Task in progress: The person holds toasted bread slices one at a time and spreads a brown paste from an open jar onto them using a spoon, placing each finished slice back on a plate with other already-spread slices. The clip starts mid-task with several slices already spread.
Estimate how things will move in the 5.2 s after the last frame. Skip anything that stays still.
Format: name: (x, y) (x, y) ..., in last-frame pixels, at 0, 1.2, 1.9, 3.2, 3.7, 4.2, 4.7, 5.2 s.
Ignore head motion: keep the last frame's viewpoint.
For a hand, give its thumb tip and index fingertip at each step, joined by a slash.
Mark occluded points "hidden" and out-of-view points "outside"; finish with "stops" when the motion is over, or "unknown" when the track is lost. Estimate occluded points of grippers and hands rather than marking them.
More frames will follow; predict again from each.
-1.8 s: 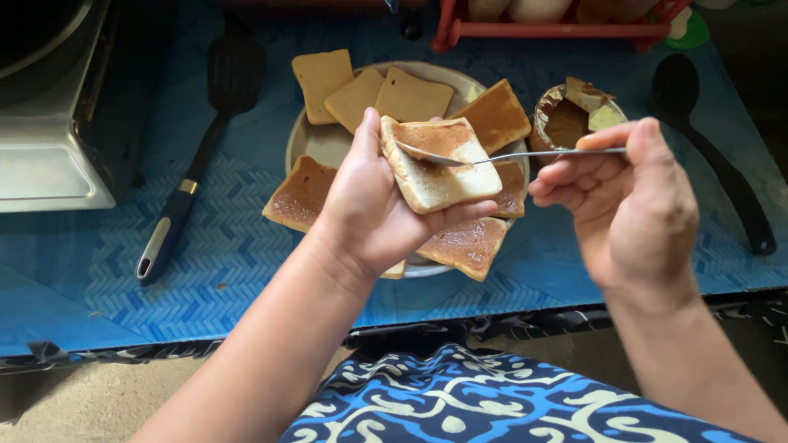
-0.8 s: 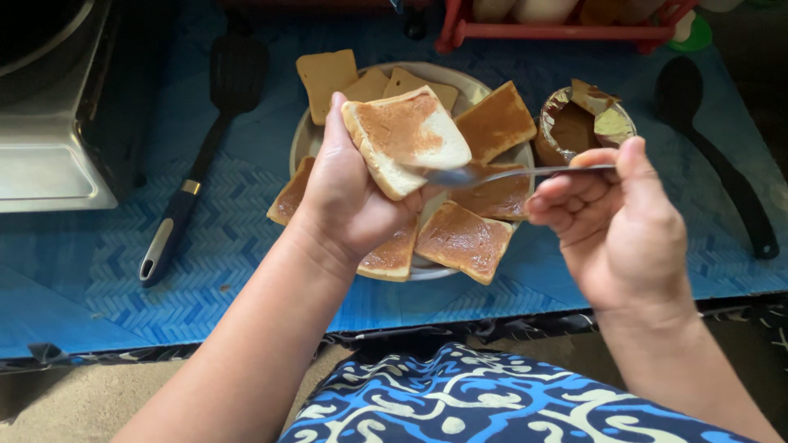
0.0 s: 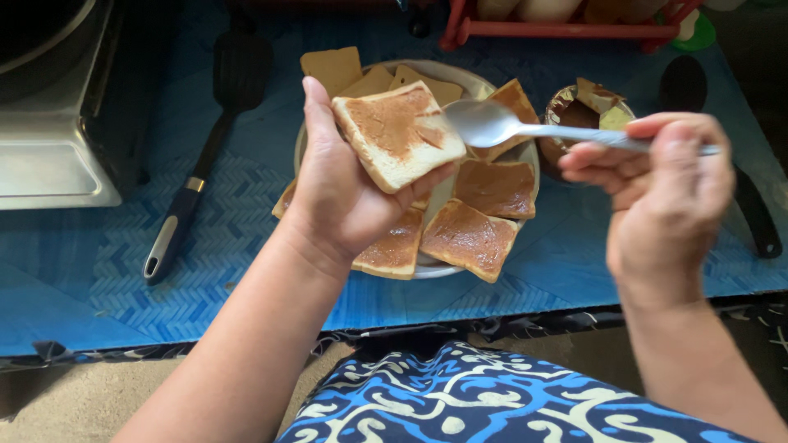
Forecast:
bread slice with brown spread: (398, 134) (395, 124) (427, 136) (344, 100) (342, 97) (407, 117) (409, 115) (389, 110)
metal spoon: (576, 134) (559, 141) (500, 141) (657, 134) (656, 138) (608, 111) (540, 142) (598, 107)
left hand: (304, 83)/(419, 85) (312, 89)/(406, 82) (348, 91)/(426, 77) (251, 76)/(349, 58) (248, 74)/(346, 55) (312, 81)/(417, 71) (315, 74)/(434, 62) (296, 75)/(398, 60)
right hand: (686, 124)/(641, 139) (710, 132)/(630, 159) (648, 135)/(581, 154) (724, 125)/(688, 128) (759, 124)/(705, 135) (711, 97)/(664, 127) (587, 146)/(569, 163) (773, 122)/(674, 145)

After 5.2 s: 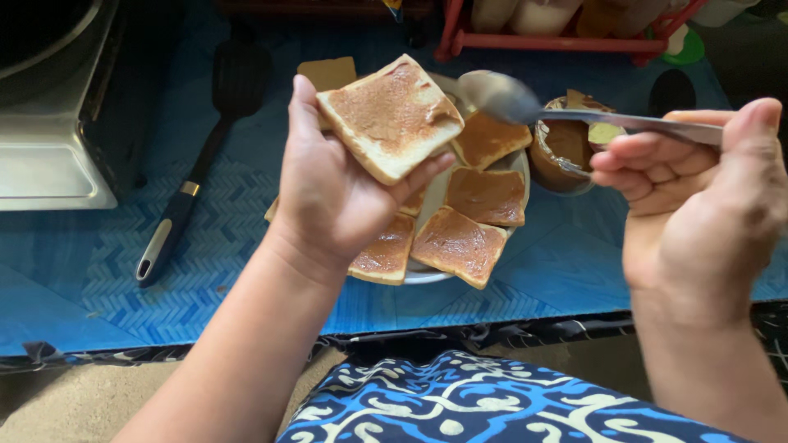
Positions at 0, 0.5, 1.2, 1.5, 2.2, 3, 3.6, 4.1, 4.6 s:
bread slice with brown spread: (392, 117) (405, 131) (409, 127) (403, 125) (409, 128) (400, 119) (403, 121) (403, 131) (385, 130)
metal spoon: (597, 117) (567, 124) (560, 119) (547, 136) (558, 132) (555, 139) (542, 140) (519, 143) (515, 178)
left hand: (301, 82)/(401, 69) (326, 101)/(418, 84) (330, 89)/(425, 78) (325, 86)/(422, 73) (331, 87)/(428, 76) (318, 88)/(410, 72) (324, 88)/(419, 73) (325, 93)/(418, 82) (309, 97)/(391, 81)
right hand: (768, 133)/(671, 155) (720, 130)/(625, 158) (694, 129)/(620, 149) (676, 139)/(611, 158) (690, 133)/(620, 155) (686, 150)/(612, 169) (690, 124)/(621, 149) (647, 125)/(587, 148) (657, 149)/(590, 175)

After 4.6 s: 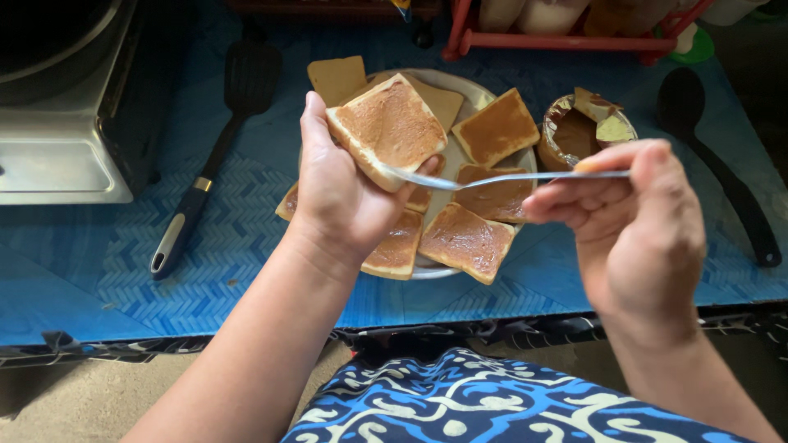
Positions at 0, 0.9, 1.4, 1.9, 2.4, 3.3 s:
bread slice with brown spread: (387, 129) (389, 118) (370, 121) (383, 118) (403, 134) (441, 155)
metal spoon: (517, 177) (516, 150) (535, 201) (561, 137) (523, 143) (628, 110)
left hand: (311, 96)/(393, 79) (304, 91)/(399, 73) (288, 98)/(367, 71) (316, 90)/(384, 63) (346, 104)/(409, 80) (341, 92)/(460, 100)
right hand: (661, 148)/(593, 174) (660, 141)/(593, 164) (665, 186)/(595, 201) (676, 157)/(615, 156) (649, 159)/(606, 156) (758, 117)/(703, 130)

